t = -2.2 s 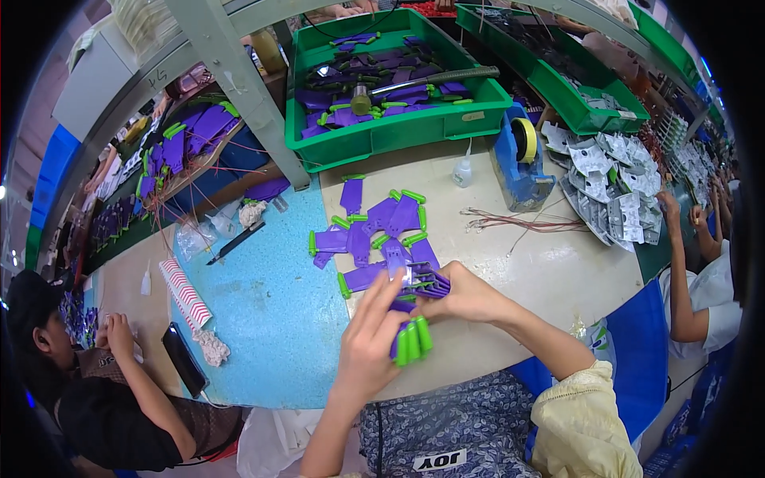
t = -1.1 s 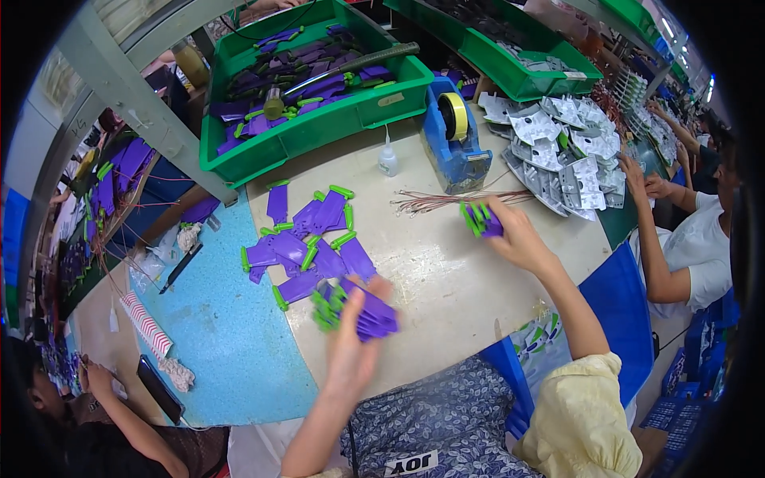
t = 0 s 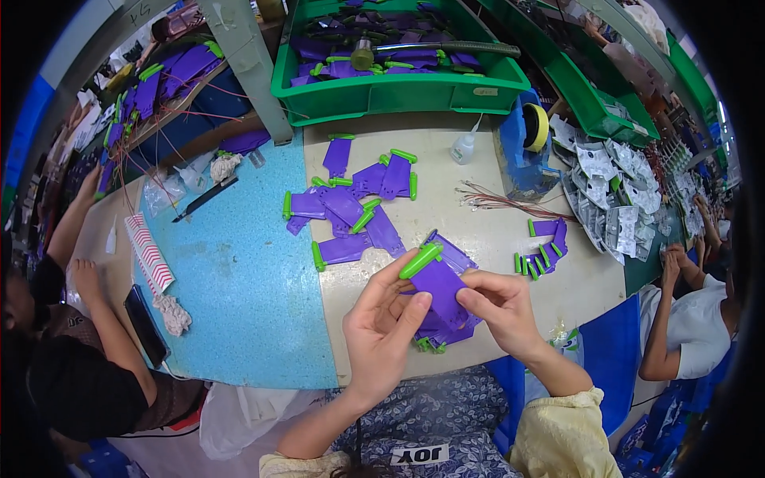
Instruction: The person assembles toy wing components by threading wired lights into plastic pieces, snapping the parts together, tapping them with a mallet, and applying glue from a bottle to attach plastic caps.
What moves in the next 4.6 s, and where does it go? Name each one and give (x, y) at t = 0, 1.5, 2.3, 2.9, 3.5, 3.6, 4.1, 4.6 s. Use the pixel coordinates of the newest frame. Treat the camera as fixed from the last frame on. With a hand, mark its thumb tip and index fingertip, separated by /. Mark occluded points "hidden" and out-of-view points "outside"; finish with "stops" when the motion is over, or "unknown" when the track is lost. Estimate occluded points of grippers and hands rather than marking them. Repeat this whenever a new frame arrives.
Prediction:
purple wing with green tip: (439, 284) (444, 328) (412, 348) (440, 374) stops
left hand: (427, 294)/(410, 247) (406, 317)/(415, 284) (426, 343)/(441, 342) (453, 383)/(453, 370) (450, 377)/(448, 380) stops
right hand: (456, 294)/(444, 286) (463, 340)/(454, 328) (474, 347)/(479, 319) (445, 365)/(437, 357) (441, 372)/(439, 359) (445, 378)/(438, 358) (444, 373)/(441, 356) (444, 370)/(437, 356)

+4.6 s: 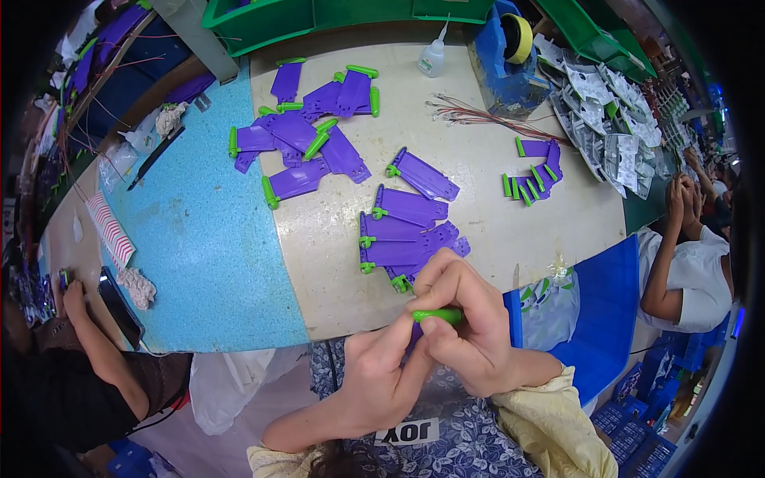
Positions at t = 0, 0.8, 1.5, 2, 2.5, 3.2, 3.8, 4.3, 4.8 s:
purple wing with green tip: (422, 327) (429, 329) (402, 291) (419, 294) (430, 187) hidden hidden hidden hidden
small bunch of purple wing halves with green sockets: hidden hidden hidden hidden hidden hidden (281, 181) (248, 197) (224, 257)
small bunch of purple wing halves with green tips: hidden hidden hidden hidden hidden (356, 92) (366, 110) (364, 168) (349, 132)
left hand: (436, 328)/(436, 327) (443, 333)/(441, 332) (387, 283)/(392, 241) (421, 256)/(413, 240) (446, 179)/(440, 164) (309, 166)/(293, 141) (300, 173)/(280, 151) (265, 172)/(285, 167) (255, 234)/(268, 250)
right hand: (425, 319)/(414, 301) (404, 319)/(407, 318) (404, 321)/(409, 291) (445, 330)/(465, 246) (552, 172)/(549, 153) (380, 105)/(381, 110) (359, 135)/(362, 113) (318, 229)/(331, 164) (322, 170)/(295, 133)

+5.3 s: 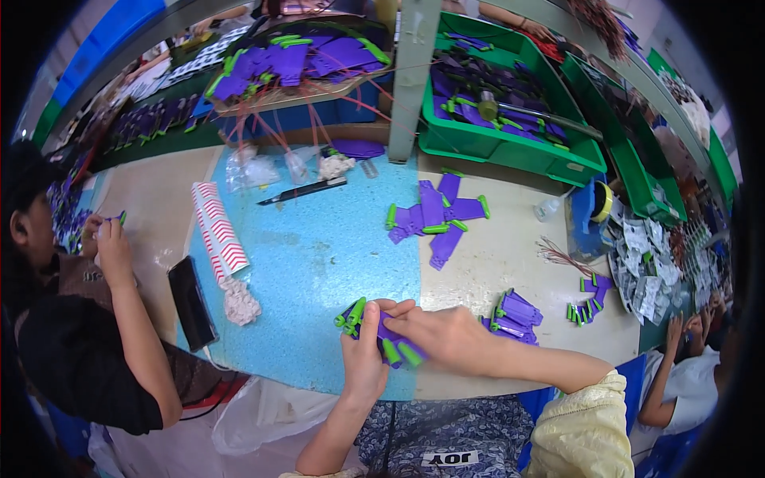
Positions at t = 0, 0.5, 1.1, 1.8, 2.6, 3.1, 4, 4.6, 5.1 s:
small bunch of purple wing halves with green sockets: (357, 319) (458, 232) (523, 262) (522, 299) (512, 330) stops
small bunch of purple wing halves with green tips: (396, 348) (542, 244) (560, 291) (579, 282) stops
purple wing half with green socket: hidden hidden hidden hidden (509, 279) (514, 280) (527, 271) (515, 275) (517, 275)
thin red wire with light: hidden hidden hidden hidden hidden hidden (568, 259) (513, 285) (515, 283)
left hand: (366, 304)/(391, 303) (460, 233)/(450, 224) (541, 259)/(530, 244) (533, 319)/(546, 339) (504, 295)/(513, 260) (507, 298)/(509, 263) (511, 291)/(522, 261) (508, 294)/(513, 262) (509, 294)/(512, 276)
right hand: (411, 348)/(388, 323) (527, 251)/(534, 251) (534, 306)/(547, 271) (525, 306)/(523, 287) (517, 279)/(521, 273) (514, 295)/(510, 286) (572, 266)/(578, 249) (516, 292)/(511, 281) (518, 286)/(514, 278)

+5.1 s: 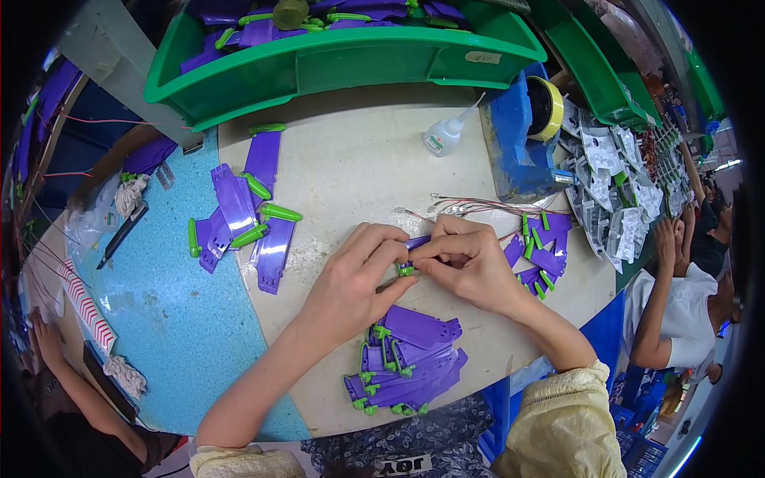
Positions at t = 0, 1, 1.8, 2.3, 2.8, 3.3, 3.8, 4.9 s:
purple wing half with green socket: (415, 250) (420, 253) (417, 251) (415, 245) (425, 238) (428, 236) (423, 238) (401, 256)
thin red wire with light: (414, 263) (414, 266) (415, 266) (416, 253) (422, 248) (437, 225) (446, 222) hidden
piece of clear tape: hidden hidden hidden hidden hidden hidden (541, 195) (401, 251)
left hand: (408, 281)/(403, 258) (408, 281)/(397, 267) (410, 284)/(405, 266) (399, 286)/(385, 267) (405, 285)/(391, 273) (401, 287)/(406, 262) (398, 286)/(386, 270) (409, 279)/(403, 224)
right hand: (421, 264)/(411, 255) (415, 265)/(411, 258) (424, 270)/(418, 259) (433, 261)/(426, 255) (443, 268)/(440, 268) (476, 217)/(484, 191) (542, 192)/(546, 214) (419, 257)/(421, 254)

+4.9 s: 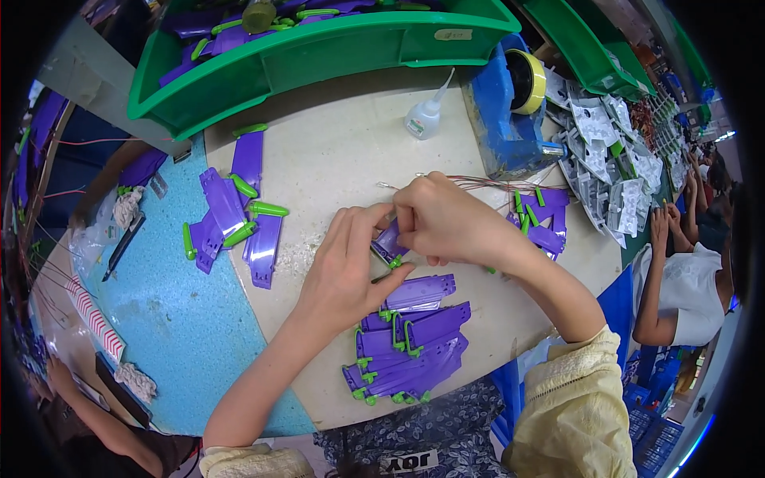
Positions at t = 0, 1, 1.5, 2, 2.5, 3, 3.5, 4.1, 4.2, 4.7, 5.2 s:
purple wing half with green socket: (388, 243) (366, 206) stops
purple wing half with green socket: (418, 293) (389, 267) (393, 252) (403, 236) (404, 236) (400, 237) (403, 234) (395, 233) (400, 233) (393, 235) (402, 234)
thin red wire with light: hidden hidden (394, 265) (411, 238) (412, 239) (413, 230) (428, 207) (428, 211) (435, 211) (428, 211) (434, 216)
piece of clear tape: (392, 239) (368, 212) (368, 212) hidden hidden hidden hidden hidden hidden hidden hidden
piece of clear tape: hidden hidden hidden hidden hidden hidden hidden hidden (534, 148) (456, 239) (396, 245)
left hand: (402, 267)/(389, 211) (388, 283)/(385, 231) (391, 282)/(380, 247) (395, 285)/(378, 270) (392, 282)/(372, 269) (393, 281)/(373, 270) (392, 283)/(371, 273) (389, 281)/(373, 268) (392, 284)/(372, 272) (388, 278)/(389, 211) (392, 282)/(390, 259)
right hand: (410, 243)/(412, 240) (399, 258)/(401, 248) (407, 270)/(393, 264) (417, 234)/(424, 233) (414, 249)/(414, 240) (421, 243)/(420, 242) (414, 269)/(416, 268) (548, 132)/(552, 139) (541, 130)/(546, 156) (466, 252)/(459, 256) (416, 263)/(405, 244)

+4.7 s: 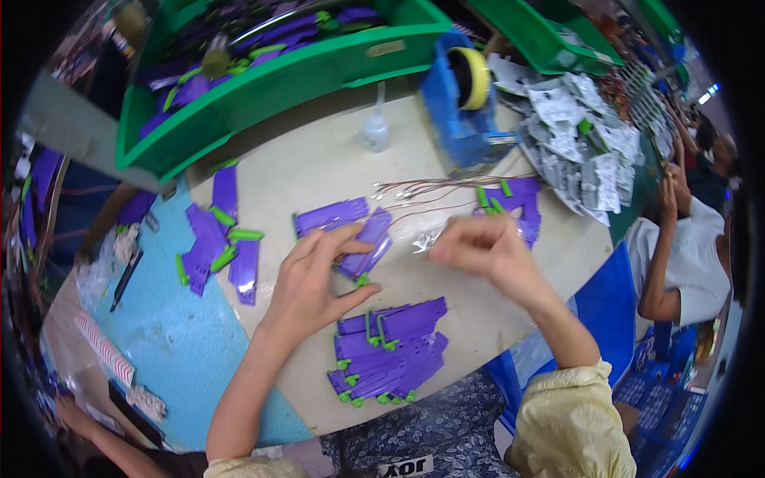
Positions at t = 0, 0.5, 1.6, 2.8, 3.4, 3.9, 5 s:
purple wing half with green socket: (367, 244) (374, 242) (341, 200) stops
purple wing half with green socket: hidden hidden (357, 261) (369, 236) (368, 235) (366, 235) (353, 228)
purple wing half with green socket: hidden hidden (384, 300) (384, 300) (384, 300) (384, 300) (364, 280)
thin red wire with light: (396, 217) (401, 221) (382, 198) stops
thin red wire with light: hidden hidden (378, 245) (378, 236) (398, 208) (396, 208) (394, 216)
piece of clear tape: (423, 241) (370, 253) hidden hidden hidden hidden hidden
piece of clear tape: hidden hidden hidden hidden (498, 141) (408, 247) (347, 234)
left hand: (368, 285)/(357, 223) (371, 288)/(365, 266) (350, 284)/(354, 256) (371, 278)/(356, 258) (366, 279)/(343, 274) (368, 276)/(361, 213) (370, 297)/(358, 253)
right hand: (434, 252)/(428, 257) (390, 268)/(379, 251) (386, 256)/(388, 245) (380, 240)/(386, 238) (499, 122)/(504, 138) (420, 258)/(406, 255) (372, 272)/(373, 264)

